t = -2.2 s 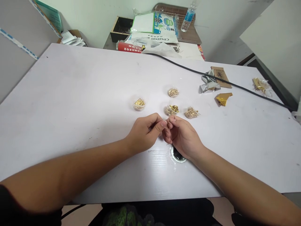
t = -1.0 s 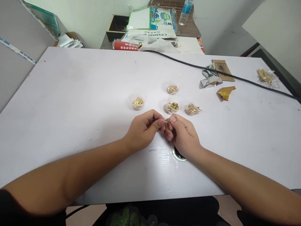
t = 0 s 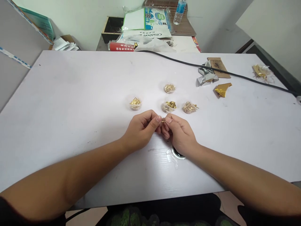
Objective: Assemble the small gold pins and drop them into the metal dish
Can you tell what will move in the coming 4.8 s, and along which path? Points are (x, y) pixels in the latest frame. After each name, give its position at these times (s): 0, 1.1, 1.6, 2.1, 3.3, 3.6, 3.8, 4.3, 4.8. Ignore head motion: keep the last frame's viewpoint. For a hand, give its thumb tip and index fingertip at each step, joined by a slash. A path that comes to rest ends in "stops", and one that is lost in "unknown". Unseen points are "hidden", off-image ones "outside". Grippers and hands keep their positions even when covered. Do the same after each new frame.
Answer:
left hand: (165, 116)/(158, 128) (160, 121)/(154, 129) (160, 121)/(153, 130) (161, 119)/(156, 128) (162, 118)/(156, 123) (165, 118)/(158, 124) (165, 116)/(157, 123) (165, 116)/(158, 123) (167, 118)/(159, 126)
right hand: (165, 117)/(169, 132) (162, 119)/(169, 131) (161, 120)/(169, 132) (160, 121)/(170, 131) (164, 126)/(172, 129) (162, 125)/(171, 125) (161, 123)/(164, 120) (164, 120)/(164, 119) (166, 114)/(167, 123)

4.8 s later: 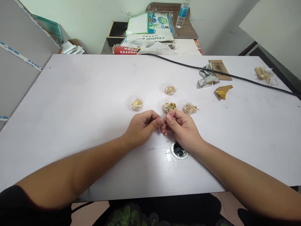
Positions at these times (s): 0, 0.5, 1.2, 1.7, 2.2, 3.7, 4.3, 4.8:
left hand: (166, 119)/(159, 126) (166, 116)/(158, 126) (164, 117)/(159, 127) (162, 119)/(157, 126) (163, 119)/(157, 127) (163, 114)/(156, 123) (165, 116)/(156, 120) (166, 116)/(159, 120)
right hand: (166, 115)/(167, 123) (164, 114)/(166, 126) (165, 112)/(167, 128) (164, 113)/(168, 128) (164, 114)/(168, 128) (166, 113)/(166, 125) (165, 120)/(168, 120) (165, 119)/(162, 118)

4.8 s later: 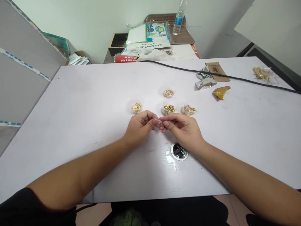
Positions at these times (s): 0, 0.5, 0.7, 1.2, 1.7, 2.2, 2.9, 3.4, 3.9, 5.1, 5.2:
small gold pin: (159, 121) (161, 126) stops
left hand: (163, 118)/(157, 122) (161, 119)/(157, 128) (161, 120)/(157, 128) (161, 119)/(157, 128) (161, 120)/(156, 128) (160, 122)/(154, 131) (161, 130)/(159, 137) (159, 124)/(156, 130) (157, 121)/(156, 124) (158, 123)/(158, 125) (159, 123)/(157, 125)
right hand: (162, 121)/(160, 120) (165, 122)/(165, 118) (163, 122)/(163, 119) (161, 121)/(164, 119) (161, 122)/(163, 119) (160, 124)/(162, 119) (159, 128)/(158, 122) (160, 122)/(161, 121) (162, 124)/(161, 122) (164, 126)/(159, 123) (163, 126)/(159, 122)

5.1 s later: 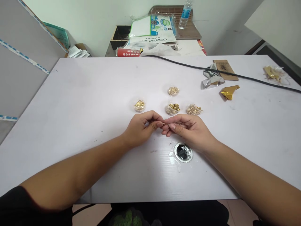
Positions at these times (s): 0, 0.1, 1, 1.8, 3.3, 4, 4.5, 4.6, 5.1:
small gold pin: (166, 124) (166, 124) (166, 124) (165, 127) (163, 129) (163, 129) (163, 130) (163, 128) (162, 125)
left hand: (163, 122)/(162, 124) (163, 122)/(162, 124) (165, 123)/(161, 126) (163, 126)/(158, 130) (158, 127)/(155, 131) (153, 129)/(156, 131) (152, 130)/(155, 133) (152, 129)/(156, 132) (157, 122)/(156, 130)
right hand: (169, 126)/(164, 123) (169, 126)/(164, 122) (168, 124)/(168, 124) (165, 129)/(167, 128) (164, 130)/(166, 129) (165, 130)/(167, 130) (162, 132)/(167, 132) (163, 131)/(168, 132) (162, 127)/(163, 126)

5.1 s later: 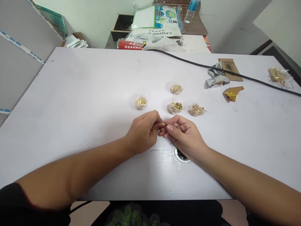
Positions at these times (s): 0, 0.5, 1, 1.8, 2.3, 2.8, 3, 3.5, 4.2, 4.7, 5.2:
left hand: (160, 121)/(158, 129) (163, 120)/(160, 123) (168, 122)/(163, 124) (168, 123)/(163, 127) (169, 123)/(164, 128) (166, 123)/(161, 128) (166, 125)/(161, 129) (163, 125)/(160, 132) (169, 126)/(162, 131) stops
right hand: (165, 127)/(166, 126) (170, 122)/(172, 124) (169, 124)/(168, 121) (173, 122)/(172, 118) (172, 123)/(173, 122) (170, 123)/(174, 123) (170, 124)/(173, 123) (169, 126)/(171, 124) stops

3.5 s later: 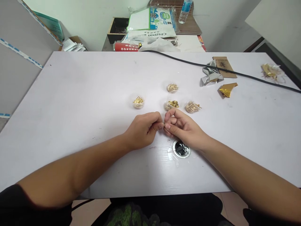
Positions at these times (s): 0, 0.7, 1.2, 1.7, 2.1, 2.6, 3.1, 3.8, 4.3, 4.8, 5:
left hand: (160, 123)/(157, 129) (165, 123)/(159, 128) (165, 122)/(158, 127) (167, 122)/(158, 127) (167, 124)/(158, 129) (166, 125)/(160, 130) (162, 125)/(157, 130) (161, 123)/(157, 129) stops

